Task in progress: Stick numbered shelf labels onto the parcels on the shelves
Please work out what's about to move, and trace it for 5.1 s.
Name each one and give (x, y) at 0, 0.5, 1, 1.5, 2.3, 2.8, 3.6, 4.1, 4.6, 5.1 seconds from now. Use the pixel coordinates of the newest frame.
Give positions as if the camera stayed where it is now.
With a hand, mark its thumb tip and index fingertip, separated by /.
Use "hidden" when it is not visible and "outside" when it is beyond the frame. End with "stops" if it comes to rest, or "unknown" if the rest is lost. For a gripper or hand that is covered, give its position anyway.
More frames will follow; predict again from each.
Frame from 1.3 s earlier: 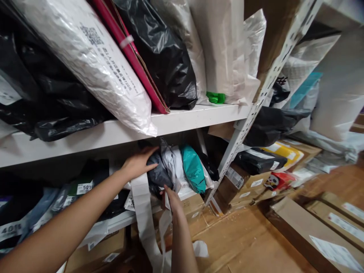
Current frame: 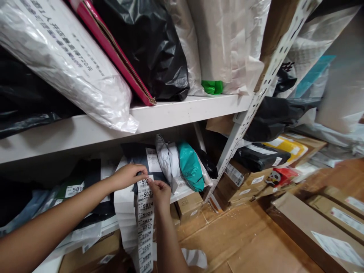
strip of numbered labels: (145, 224) (148, 226) (166, 222) (151, 213) (181, 223) (172, 220) (166, 217) (186, 226) (174, 213) (164, 209)
white mailer bag: (175, 165) (175, 165) (175, 165) (175, 165) (175, 165) (177, 157) (174, 157) (175, 163) (174, 155) (172, 154)
label 5025: (146, 215) hidden hidden hidden hidden hidden (173, 199) (188, 186) (177, 173) (174, 169)
left hand: (149, 176)/(145, 179) (148, 174)/(144, 177) (154, 171)/(160, 169) (160, 171)/(154, 174) (162, 176)/(173, 177) (171, 173)/(178, 177) (174, 174)/(168, 172) (173, 166)/(175, 161) (175, 163)/(177, 170) (174, 164)/(171, 165)
right hand: (149, 180)/(149, 183) (148, 183)/(151, 190) (174, 188)/(172, 182) (158, 176)/(157, 180) (184, 196)/(183, 192) (176, 191)/(177, 186) (175, 180)/(174, 186) (190, 197)/(188, 191) (177, 176)/(174, 172) (175, 168)/(177, 179)

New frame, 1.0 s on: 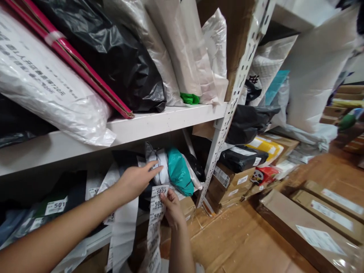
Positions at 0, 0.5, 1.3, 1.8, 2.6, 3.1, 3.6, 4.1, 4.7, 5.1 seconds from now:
strip of numbered labels: (154, 231) (139, 224) (170, 231) (161, 229) (156, 226) (176, 233) (163, 221) (153, 217) (180, 232) (179, 209)
white mailer bag: (163, 167) (163, 167) (163, 167) (165, 164) (163, 164) (164, 169) (163, 161) (161, 160) (164, 177) (162, 158)
label 5025: hidden hidden hidden hidden (163, 206) (177, 191) (166, 179) (163, 176) (163, 176) hidden
left hand: (142, 179)/(148, 176) (148, 179)/(143, 183) (152, 183)/(163, 184) (161, 180)/(168, 183) (163, 181)/(158, 179) (162, 172)/(165, 167) (164, 169)/(166, 177) (163, 171)/(160, 171) (163, 175)/(163, 164) (183, 167)/(180, 174)
right hand: (161, 195)/(160, 189) (147, 183)/(146, 188) (172, 202)/(172, 198) (166, 198)/(166, 193) (165, 187)/(164, 193) (179, 203)/(177, 197) (165, 182)/(163, 178) (164, 174)/(167, 185) (186, 213)/(186, 207) (186, 178)/(182, 178)

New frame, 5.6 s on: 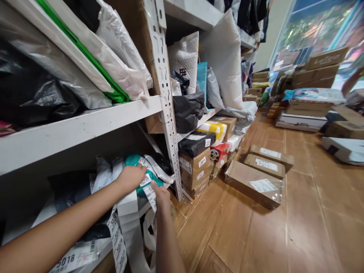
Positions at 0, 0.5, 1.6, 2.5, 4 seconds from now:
strip of numbered labels: (145, 220) (153, 211) (176, 218) (169, 195) (178, 232)
label 5028: hidden (163, 190) (174, 187) (165, 174) (166, 174)
label 5004: hidden hidden hidden (167, 182) (183, 186)
left hand: (144, 175)/(142, 172) (156, 173)/(156, 177) (161, 168)/(162, 161) (161, 174)/(157, 176) (163, 171)/(164, 173)
right hand: (151, 183)/(154, 191) (163, 177)/(164, 178) (172, 191)/(169, 190) (166, 174)/(163, 174) (183, 188)/(184, 193)

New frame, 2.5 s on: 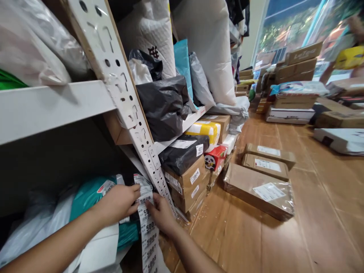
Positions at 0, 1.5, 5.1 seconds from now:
strip of numbered labels: (149, 235) outside hidden
label 5004: (147, 213) (171, 214) hidden
left hand: (137, 202)/(134, 203) (141, 196)/(144, 197) unknown
right hand: (146, 201)/(142, 199) (170, 221)/(172, 225) unknown

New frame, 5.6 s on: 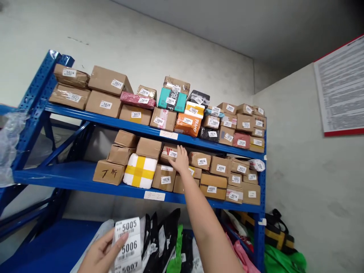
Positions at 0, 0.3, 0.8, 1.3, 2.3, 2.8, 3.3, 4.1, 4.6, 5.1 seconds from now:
strip of numbered labels: (127, 247) (146, 228) (164, 211) (154, 223) (130, 224) (139, 211) (141, 205) (100, 225) (91, 235) (109, 224)
label 5004: (173, 154) (170, 155) (173, 164) stops
label 5005: (127, 227) (146, 206) (162, 187) (155, 188) (140, 174) hidden hidden (140, 174) stops
label 5006: (127, 249) (148, 219) (164, 195) (155, 198) (130, 189) (137, 170) (149, 151) stops
label 5007: (130, 268) (149, 232) (164, 203) (154, 208) (130, 201) (139, 179) (140, 173) (102, 187) (110, 173) (109, 173)
label 5008: hidden hidden (166, 208) (157, 215) (131, 209) (140, 188) (140, 181) (102, 195) (93, 198) (106, 186)
label 5009: hidden hidden (165, 217) (155, 228) (131, 219) (140, 198) (141, 193) (102, 207) (95, 212) (107, 198)
right hand: (170, 161)/(178, 149) (170, 165)/(174, 149) (169, 172)/(174, 152) (154, 189)/(153, 185) (139, 173)/(138, 173) (140, 165)/(140, 167) (151, 150)/(150, 145) (108, 180)/(106, 182) (110, 176)/(108, 175) (108, 182)/(108, 179)

